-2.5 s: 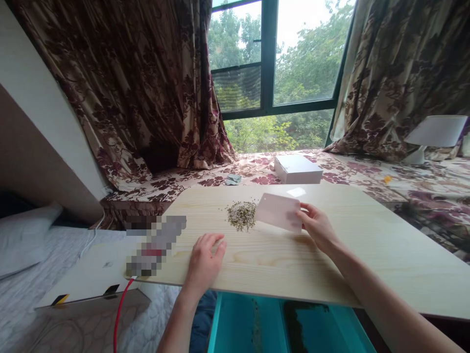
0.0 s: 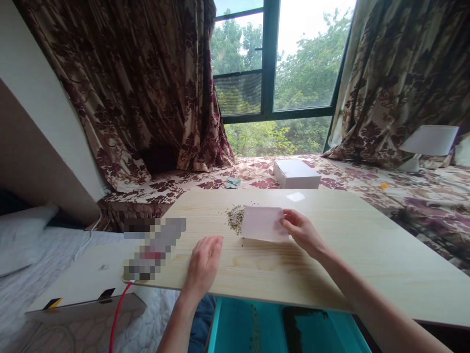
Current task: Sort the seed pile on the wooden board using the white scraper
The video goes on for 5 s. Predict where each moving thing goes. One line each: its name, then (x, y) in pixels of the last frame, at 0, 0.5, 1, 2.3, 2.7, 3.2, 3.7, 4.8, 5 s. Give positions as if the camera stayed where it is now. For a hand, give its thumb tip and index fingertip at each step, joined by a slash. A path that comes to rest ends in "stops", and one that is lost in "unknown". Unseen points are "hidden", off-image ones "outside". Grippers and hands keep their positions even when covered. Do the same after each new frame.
white plastic scraper: (264, 224) (269, 223) (264, 213) (261, 272) (301, 312) (308, 246) (278, 218) (277, 223) (276, 224)
left hand: (219, 240)/(225, 238) (220, 240)/(225, 238) (216, 238)/(222, 237) (201, 230)/(210, 231) (213, 230)/(220, 231) (226, 239)/(227, 237) (229, 247)/(231, 242) stops
right hand: (279, 218)/(277, 215) (285, 219)/(283, 215) (278, 210)/(276, 205) (275, 243)/(270, 243) (323, 276)/(310, 272) (328, 236)/(319, 233) (295, 216)/(290, 211) (295, 219)/(289, 214) (294, 220)/(288, 214)

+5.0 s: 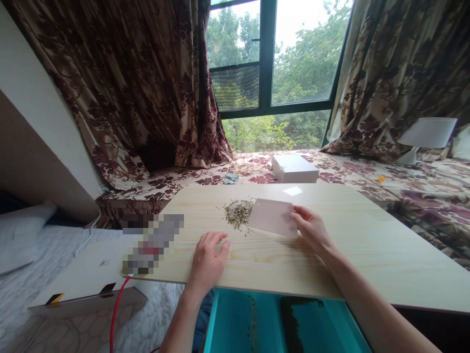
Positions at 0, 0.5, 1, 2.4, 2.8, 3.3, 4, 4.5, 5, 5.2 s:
white plastic scraper: (272, 218) (274, 220) (276, 217) (275, 222) (274, 222) (272, 219) (270, 221) (271, 216) (260, 214) (259, 215)
right hand: (291, 213)/(285, 207) (292, 214)/(286, 209) (293, 212)/(288, 206) (291, 215)/(285, 209) (290, 215)/(284, 210) (289, 214)/(284, 209) (286, 213)/(282, 209) (287, 211)/(284, 207) (275, 207)/(272, 204) (273, 208)/(270, 205)

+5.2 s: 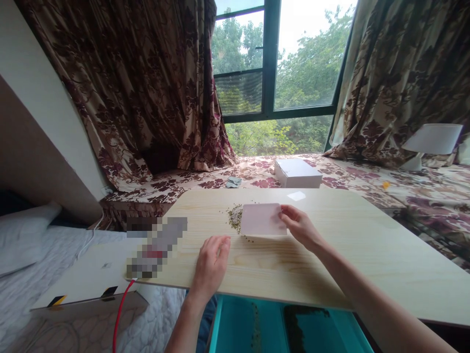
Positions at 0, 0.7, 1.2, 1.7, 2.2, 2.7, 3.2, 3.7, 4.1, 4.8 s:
white plastic scraper: (263, 220) (258, 221) (263, 232) (237, 256) (274, 285) (309, 284) (284, 218) (284, 224) (283, 225) (275, 272)
left hand: (227, 240)/(232, 240) (227, 240)/(232, 240) (228, 239)/(233, 241) (212, 234)/(221, 235) (214, 235)/(222, 235) (217, 235)/(224, 237) (222, 236)/(227, 237) stops
right hand: (277, 213)/(275, 210) (273, 213)/(269, 210) (276, 218)/(271, 216) (254, 233)/(246, 231) (289, 250)/(276, 247) (325, 263)/(316, 260) (300, 217)/(298, 211) (299, 222)/(296, 214) (299, 222)/(296, 215) (292, 258)/(286, 252)

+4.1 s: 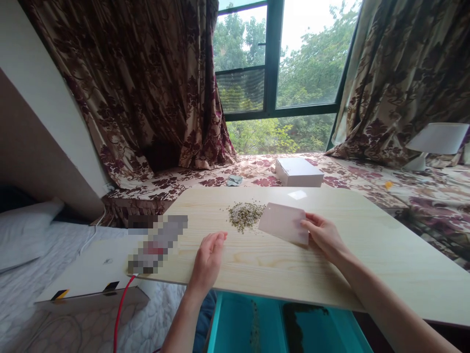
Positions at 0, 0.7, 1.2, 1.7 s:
white plastic scraper: (283, 224) (275, 269) (283, 220) (280, 223)
right hand: (299, 221)/(296, 213) (292, 256)/(286, 250) (297, 216)/(295, 210) (294, 221)/(291, 215)

